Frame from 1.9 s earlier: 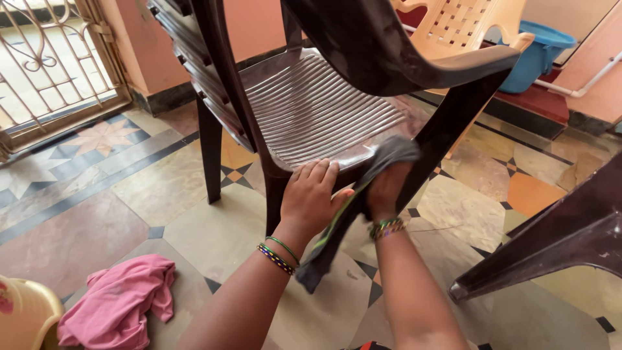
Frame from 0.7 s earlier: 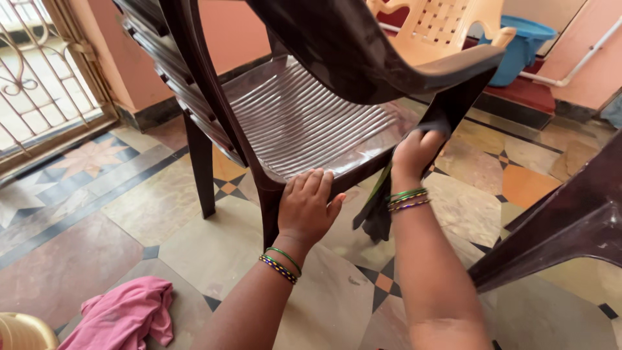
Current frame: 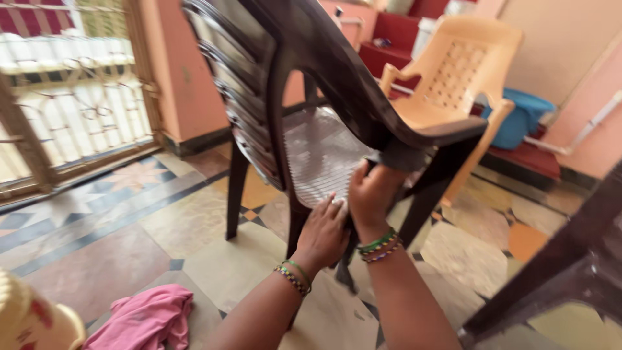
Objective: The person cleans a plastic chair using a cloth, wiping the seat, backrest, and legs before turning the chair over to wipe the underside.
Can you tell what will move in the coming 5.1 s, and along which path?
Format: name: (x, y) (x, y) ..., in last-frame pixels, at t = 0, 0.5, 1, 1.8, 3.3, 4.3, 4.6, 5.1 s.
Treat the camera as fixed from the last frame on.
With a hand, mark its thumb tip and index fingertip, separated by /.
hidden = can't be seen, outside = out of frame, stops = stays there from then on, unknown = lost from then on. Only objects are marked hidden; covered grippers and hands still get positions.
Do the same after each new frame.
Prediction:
dark brown plastic chair: (311, 136) (309, 116) (344, 120) (405, 139) (433, 142) (383, 115) (483, 122) (395, 172)
dark grey cloth with green stripe: (398, 160) (368, 211) (419, 227) (539, 154) (307, 162) (457, 142) (360, 188) (281, 187)
left hand: (346, 227)/(344, 204) (301, 144)/(270, 78) (259, 22)/outside (348, 13)/outside outside/(279, 11) outside/(292, 12) outside (248, 126)/(258, 113)
right hand: (363, 163)/(383, 153) (385, 153)/(392, 133) (456, 171)/(481, 150) (496, 43)/outside (294, 112)/(286, 103) (472, 71)/(505, 30) (345, 97)/(351, 66) (302, 111)/(305, 116)

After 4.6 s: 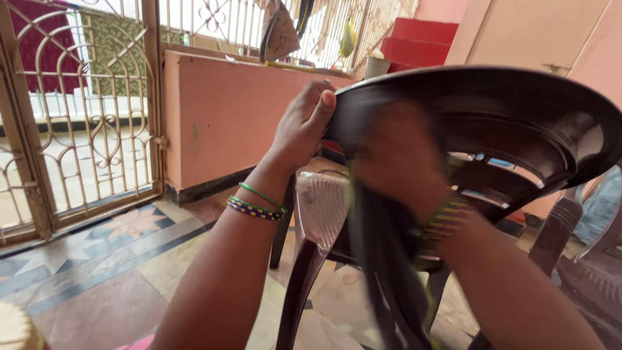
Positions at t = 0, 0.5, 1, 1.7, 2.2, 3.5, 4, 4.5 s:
dark brown plastic chair: (466, 175) (410, 209) (407, 191) (403, 197) (391, 195) (399, 202) (494, 226) (494, 226)
dark grey cloth with green stripe: (379, 224) (321, 223) (346, 126) (337, 159) (300, 168) (319, 180) (348, 268) (462, 285)
left hand: (331, 95)/(328, 92) (296, 176)/(299, 166) (363, 157)/(352, 131) (364, 164)/(354, 139) (328, 185)/(305, 157) (334, 177)/(341, 159) (367, 261)/(368, 255) (426, 243)/(419, 253)
right hand: (366, 156)/(370, 136) (342, 166)/(341, 170) (449, 68)/(459, 79) (454, 59)/(445, 64) (453, 61)/(455, 79) (455, 73)/(460, 92) (430, 171)/(456, 151) (535, 237)/(512, 233)

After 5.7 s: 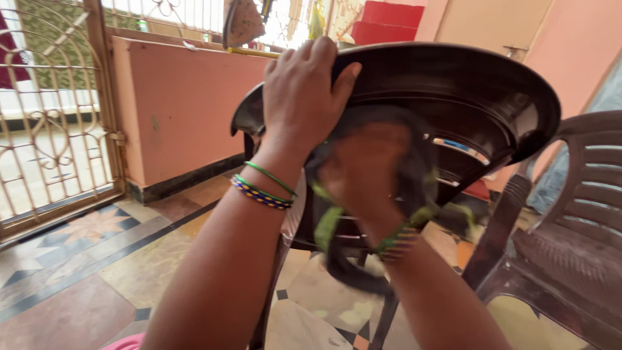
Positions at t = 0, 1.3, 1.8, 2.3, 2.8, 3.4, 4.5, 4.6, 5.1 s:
dark brown plastic chair: (437, 160) (375, 169) (365, 163) (340, 137) (353, 163) (374, 167) (377, 172) (377, 170) (380, 147)
dark grey cloth with green stripe: (403, 180) (395, 240) (402, 226) (359, 224) (370, 226) (431, 241) (422, 225) (422, 238) (355, 215)
left hand: (357, 66)/(329, 57) (343, 181)/(318, 157) (343, 180)/(320, 164) (337, 184)/(317, 163) (335, 184)/(315, 168) (340, 185)/(313, 175) (339, 184)/(314, 175) (339, 183)/(314, 173) (330, 188)/(312, 172)
right hand: (338, 164)/(350, 147) (436, 162)/(436, 148) (423, 151)/(417, 141) (360, 153)/(361, 139) (404, 157)/(403, 146) (473, 174)/(478, 163) (464, 167)/(469, 156) (477, 171)/(485, 163) (373, 183)/(374, 166)

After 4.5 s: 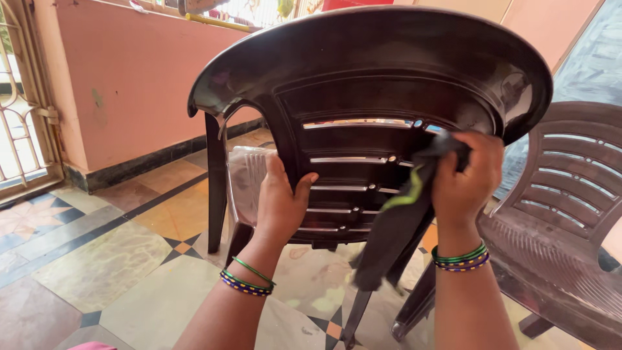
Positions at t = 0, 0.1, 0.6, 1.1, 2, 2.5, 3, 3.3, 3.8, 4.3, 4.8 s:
dark brown plastic chair: (360, 160) (359, 159) (361, 132) (367, 108) (375, 136) (349, 149) (345, 135) (342, 142) (355, 149) (354, 145) (351, 138)
dark grey cloth with green stripe: (403, 214) (402, 227) (332, 206) (352, 174) (308, 139) (431, 152) (373, 192) (384, 184) (385, 198) (370, 212) (356, 210)
left hand: (314, 172)/(285, 163) (314, 172)/(285, 162) (304, 178)/(282, 160) (308, 171)/(285, 162) (306, 171)/(296, 146) (307, 169)/(281, 159) (298, 165)/(276, 152) (292, 159)/(284, 145) (301, 162)/(285, 144) (295, 164)/(289, 150) (295, 164)/(288, 153)
right hand: (447, 151)/(453, 139) (459, 155)/(468, 146) (351, 171)/(352, 152) (320, 161)/(318, 130) (303, 146)/(299, 108) (350, 139)/(364, 103) (398, 174)/(422, 153) (331, 168)/(363, 155) (367, 177)/(391, 161) (360, 191)/(362, 169) (337, 188)/(334, 173)

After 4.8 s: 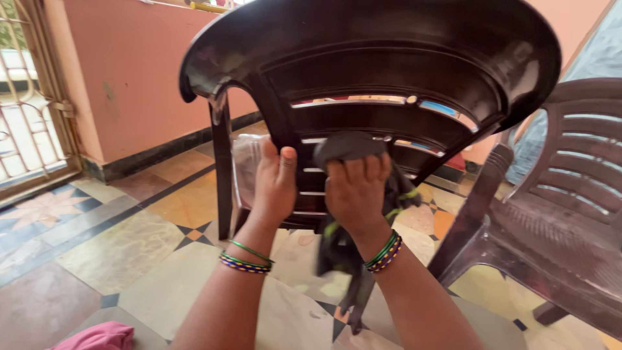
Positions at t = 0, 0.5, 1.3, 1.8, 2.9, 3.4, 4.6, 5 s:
dark brown plastic chair: (350, 122) (355, 135) (356, 140) (357, 140) (359, 143) (357, 149) (358, 147) (358, 152)
dark grey cloth with green stripe: (355, 194) (391, 217) (344, 208) (339, 210) (370, 234) (378, 241) (329, 254) (355, 243)
left hand: (293, 148)/(288, 138) (301, 148)/(291, 138) (300, 150)/(292, 137) (304, 151)/(295, 140) (302, 190)/(292, 183) stops
right hand: (336, 172)/(332, 157) (408, 180)/(420, 165) (319, 197)/(315, 182) (320, 196)/(321, 187) (379, 201)/(384, 177) (391, 202)/(415, 189) (331, 228)/(329, 208) (377, 220)/(384, 205)

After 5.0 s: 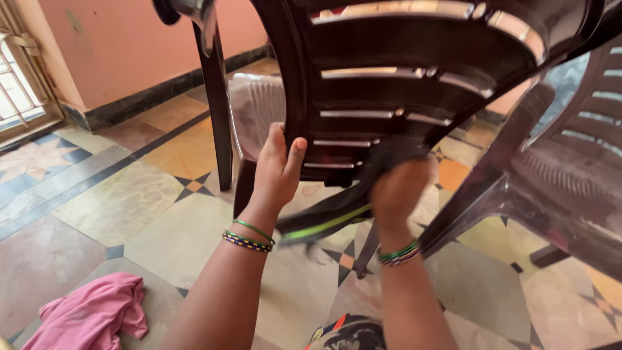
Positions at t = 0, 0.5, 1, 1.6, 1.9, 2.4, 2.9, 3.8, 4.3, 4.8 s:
dark brown plastic chair: (374, 87) (369, 81) (366, 81) (365, 85) (365, 85) (368, 86) (363, 85) (363, 93) (357, 99) (353, 104)
dark grey cloth with green stripe: (364, 194) (391, 188) (367, 210) (358, 193) (348, 212) (348, 192) (309, 207) (259, 180) (280, 180) (288, 188)
left hand: (304, 139)/(292, 131) (302, 136)/(292, 129) (304, 135)/(293, 129) (303, 135)/(292, 127) (303, 135)/(293, 127) (303, 135)/(290, 125) (299, 139)/(287, 129) (305, 164)/(292, 140) (324, 176)/(316, 165) (312, 177)/(302, 168)
right hand: (390, 169)/(400, 152) (389, 184)/(402, 156) (384, 179)/(387, 155) (357, 195)/(364, 171) (365, 194)/(366, 172) (336, 193)/(340, 173) (320, 196)/(318, 181) (469, 118)/(448, 98) (461, 119)/(435, 94) (456, 120)/(431, 98)

